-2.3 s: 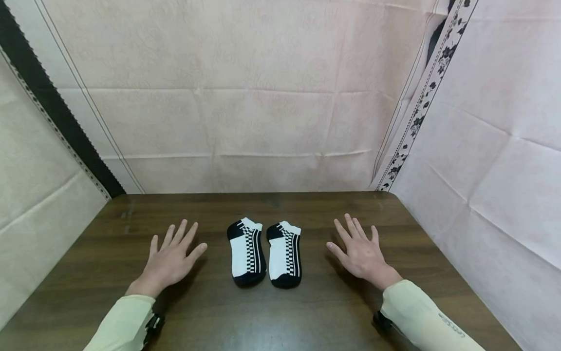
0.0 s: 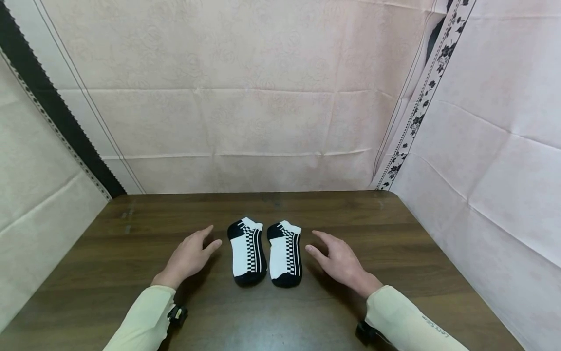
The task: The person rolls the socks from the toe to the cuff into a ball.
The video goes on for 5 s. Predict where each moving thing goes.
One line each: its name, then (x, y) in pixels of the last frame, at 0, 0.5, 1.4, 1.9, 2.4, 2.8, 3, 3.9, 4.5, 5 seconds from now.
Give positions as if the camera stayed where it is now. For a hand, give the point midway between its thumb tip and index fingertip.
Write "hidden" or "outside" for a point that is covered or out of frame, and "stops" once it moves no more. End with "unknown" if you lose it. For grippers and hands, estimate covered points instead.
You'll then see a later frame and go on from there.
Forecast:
left hand: (214, 234) (217, 235) (220, 233) (223, 232) (226, 229) (226, 228) (226, 228) (228, 224) stops
right hand: (307, 239) (302, 242) (289, 245) (281, 248) (277, 251) (273, 253) (270, 255) (264, 259) (263, 263) (261, 264)

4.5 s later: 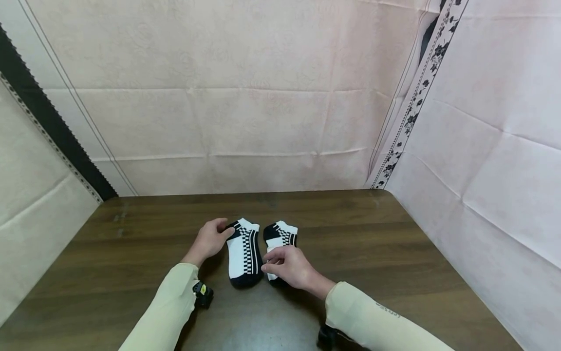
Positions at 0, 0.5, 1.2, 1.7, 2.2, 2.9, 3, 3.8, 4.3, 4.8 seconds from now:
black and white ankle sock: (244, 253) (244, 253) (244, 253) (243, 253) (243, 253) (242, 251) (243, 251) (248, 251) (252, 248) (259, 246)
left hand: (228, 224) (228, 225) (227, 228) (226, 229) (226, 228) (225, 225) (226, 224) (229, 219) (233, 214) (239, 212)
right hand: (260, 265) (258, 266) (255, 272) (255, 276) (257, 275) (258, 268) (258, 268) (262, 265) (267, 262) (273, 264)

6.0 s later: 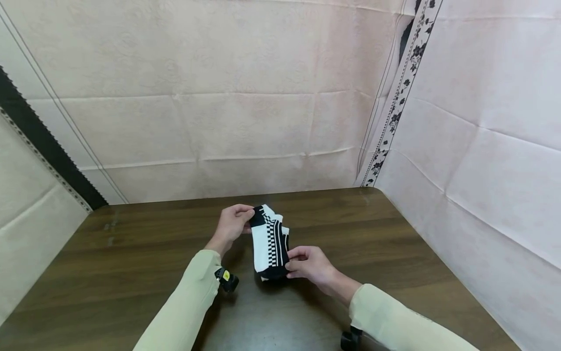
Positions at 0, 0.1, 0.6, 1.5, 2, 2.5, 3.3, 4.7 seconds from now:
black and white ankle sock: (267, 243) (270, 243) (272, 245) (274, 248) stops
left hand: (252, 210) (254, 210) (258, 211) (261, 215) (259, 217) (258, 221) (257, 225) (276, 280)
right hand: (283, 262) (284, 263) (285, 267) (286, 269) (287, 269) (288, 267) (290, 270) (280, 283)

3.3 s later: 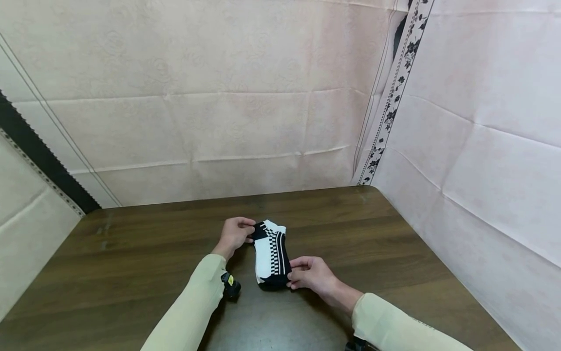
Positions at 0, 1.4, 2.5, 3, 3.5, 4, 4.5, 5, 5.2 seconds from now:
left hand: (252, 226) (271, 282) (267, 290) (268, 284) (267, 281) (265, 281) (266, 284) stops
right hand: (286, 271) (276, 284) (274, 292) (274, 285) stops

